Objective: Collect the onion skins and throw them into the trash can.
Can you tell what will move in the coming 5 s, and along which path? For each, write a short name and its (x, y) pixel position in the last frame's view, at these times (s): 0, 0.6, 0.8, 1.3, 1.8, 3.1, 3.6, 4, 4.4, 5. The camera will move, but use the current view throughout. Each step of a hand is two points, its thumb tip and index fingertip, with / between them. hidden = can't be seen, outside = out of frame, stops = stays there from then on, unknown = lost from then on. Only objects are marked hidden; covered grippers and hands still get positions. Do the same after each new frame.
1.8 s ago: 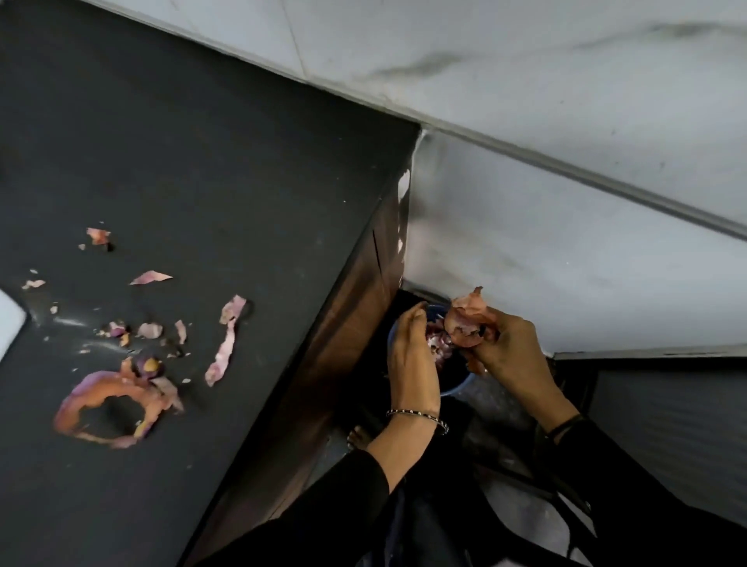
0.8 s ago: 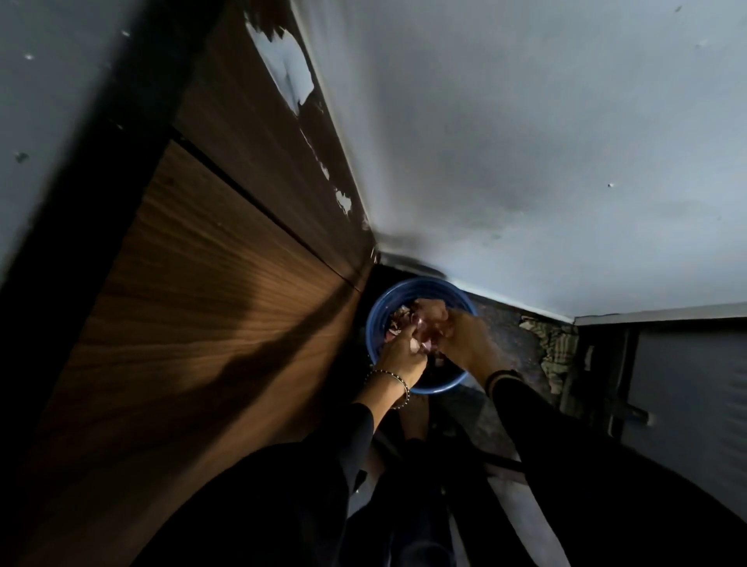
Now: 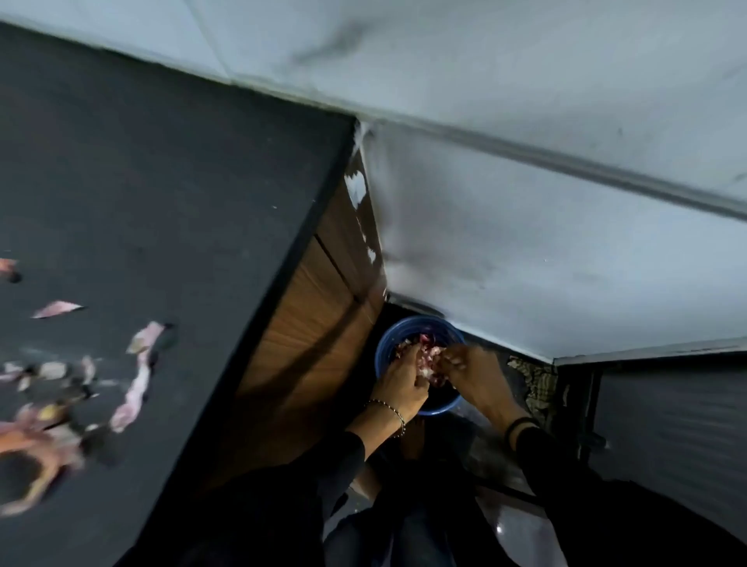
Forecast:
ring-shaped onion skin with scraps: (33, 458) (33, 458) (33, 458) (33, 458) (33, 458) outside (45, 423) (37, 430) (33, 432) (24, 455)
left hand: (422, 379)/(421, 341) (290, 345)/(281, 280) (128, 353)/(102, 283) outside outside outside outside outside outside outside
right hand: (442, 364)/(442, 366) (304, 306)/(304, 308) (139, 303)/(136, 300) outside outside outside (16, 493)/(58, 345) outside outside outside

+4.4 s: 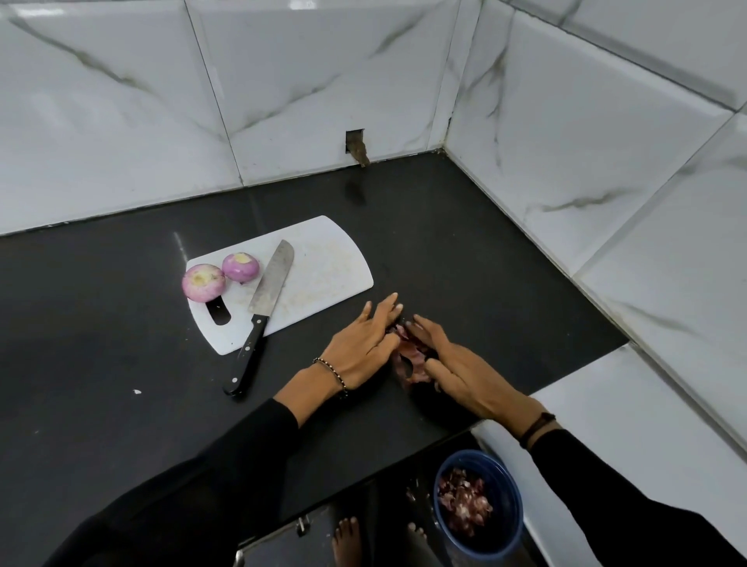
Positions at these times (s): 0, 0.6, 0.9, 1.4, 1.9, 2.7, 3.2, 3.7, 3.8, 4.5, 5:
ring-shaped onion skin with scraps: (410, 354) (412, 363) (401, 357) (400, 355) (408, 367) (403, 360) (399, 353) (414, 344) (422, 343) (545, 401) (556, 494)
left hand: (395, 332)/(395, 292) (380, 348)/(386, 307) (385, 360)/(383, 316) (355, 351)/(359, 312) (354, 343)/(360, 311) (360, 346)/(370, 317) (367, 346)/(374, 317) (380, 348)/(386, 318) (388, 347)/(394, 319) (531, 393)/(541, 370) (543, 494)/(552, 475)
right hand: (421, 358)/(415, 314) (433, 366)/(436, 328) (385, 396)/(415, 329) (390, 390)/(404, 321) (403, 370)/(381, 349) (426, 379)/(392, 359) (413, 359)/(393, 350) (416, 346)/(406, 339) (424, 345)/(419, 337) (561, 410)/(560, 396) (563, 490)/(565, 484)

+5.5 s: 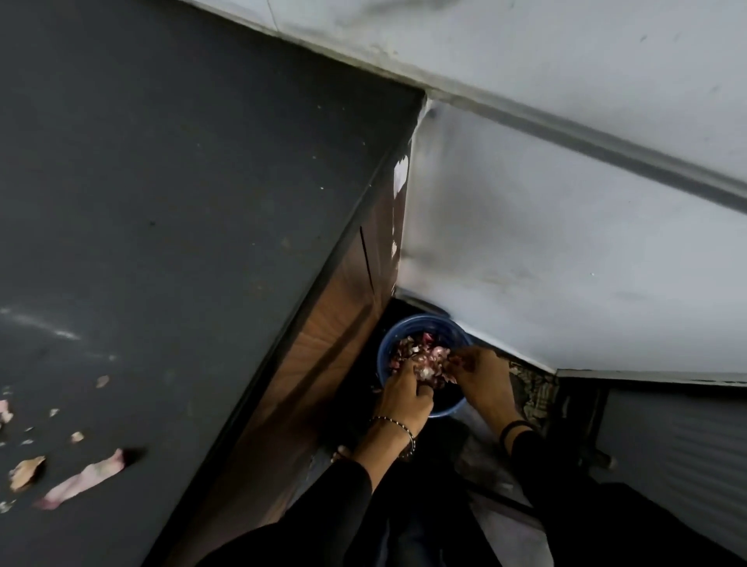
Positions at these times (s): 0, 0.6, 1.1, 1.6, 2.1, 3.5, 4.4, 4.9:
long pale pink onion skin strip: (82, 480) (82, 480) (82, 480) (82, 480) (82, 480) (82, 480) outside outside
left hand: (424, 388)/(419, 367) (419, 376)/(410, 359) (428, 368)/(426, 351) (383, 335)/(383, 285) outside outside outside outside
right hand: (450, 364)/(452, 357) (457, 362)/(451, 349) (444, 357)/(441, 348) (397, 331)/(388, 326) (42, 414)/(23, 315) outside outside/(38, 462) outside

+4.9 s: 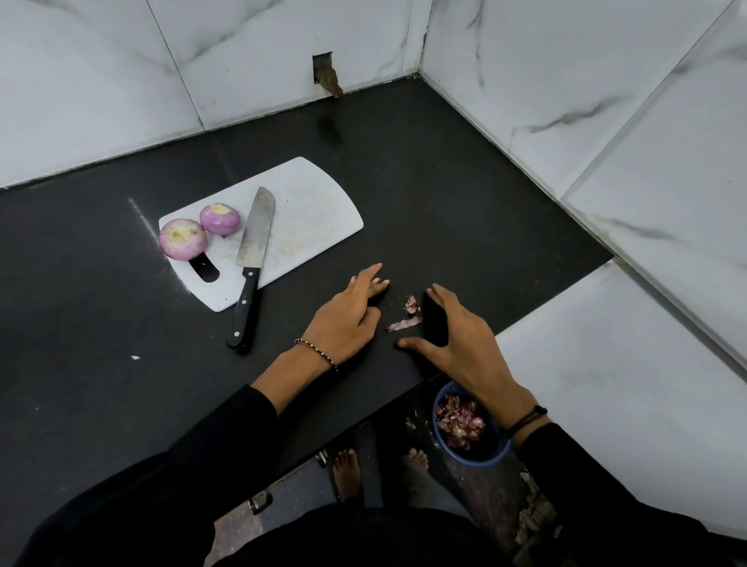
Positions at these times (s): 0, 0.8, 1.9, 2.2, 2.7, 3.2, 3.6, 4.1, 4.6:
long pale pink onion skin strip: (404, 324) hidden (567, 348) hidden hidden hidden hidden hidden hidden
left hand: (369, 309)/(379, 264) (375, 290)/(384, 256) (541, 346)/(556, 320) (538, 389)/(544, 375) (497, 402)/(493, 389) (497, 400)/(496, 392) (497, 402)/(498, 398) (504, 397)/(500, 390) (520, 380)/(520, 365)
right hand: (401, 340)/(432, 282) (408, 295)/(412, 295) (563, 345)/(554, 358) (547, 392)/(540, 409) (525, 415)/(516, 409) (524, 415)/(516, 410) (520, 409)/(514, 404) (523, 401)/(517, 392) (533, 379)/(533, 379)

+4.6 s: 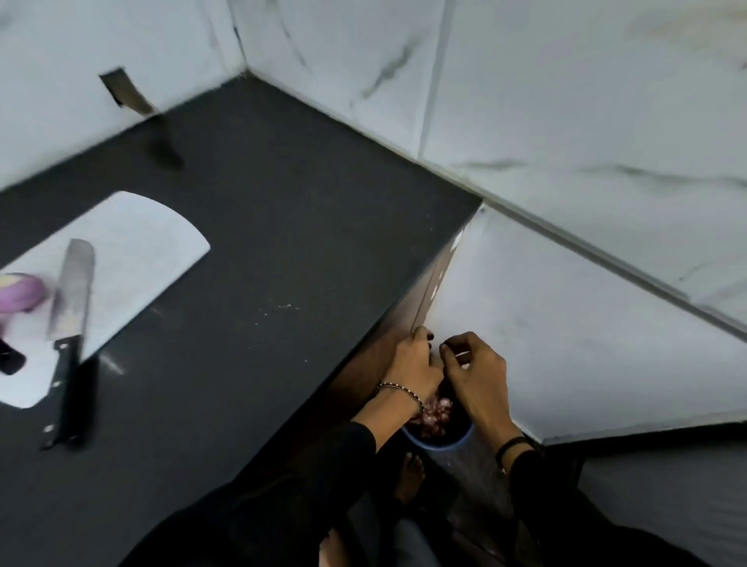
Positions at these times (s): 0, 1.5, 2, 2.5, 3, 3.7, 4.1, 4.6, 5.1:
left hand: (430, 352)/(429, 337) (233, 373)/(199, 326) (235, 373)/(199, 322) (231, 375)/(200, 330) (234, 373)/(199, 323) (235, 372)/(202, 324) (235, 374)/(201, 326) (233, 371)/(205, 319) (234, 369)/(198, 335)
right hand: (444, 347)/(444, 346) (233, 410)/(229, 346) (264, 420)/(250, 358) (230, 403)/(234, 339) (239, 369)/(286, 296) (268, 343)/(293, 284) (278, 333)/(295, 295) (262, 307)/(273, 301) (277, 288)/(293, 295)

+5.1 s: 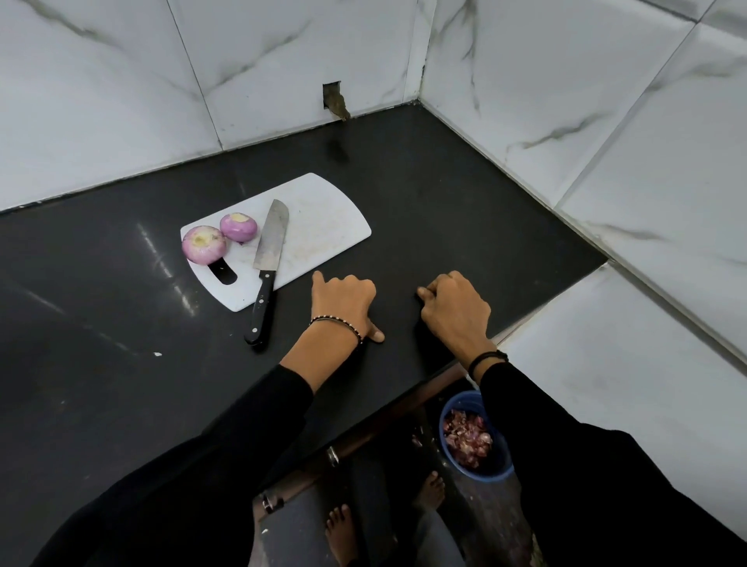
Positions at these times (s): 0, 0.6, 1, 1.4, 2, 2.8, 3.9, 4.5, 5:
left hand: (382, 334)/(360, 300) (530, 372)/(536, 365) (507, 391)/(509, 390) (504, 392)/(504, 395) (522, 396)/(520, 390) (424, 289)/(424, 281) (397, 293)/(397, 282) (404, 304)/(416, 294) (528, 350)/(542, 347)
right hand: (426, 283)/(432, 292) (547, 362)/(547, 379) (541, 399)/(543, 411) (553, 415)/(540, 402) (541, 399)/(538, 393) (415, 345)/(409, 310) (413, 342)/(434, 293) (441, 330)/(439, 309) (547, 381)/(547, 371)

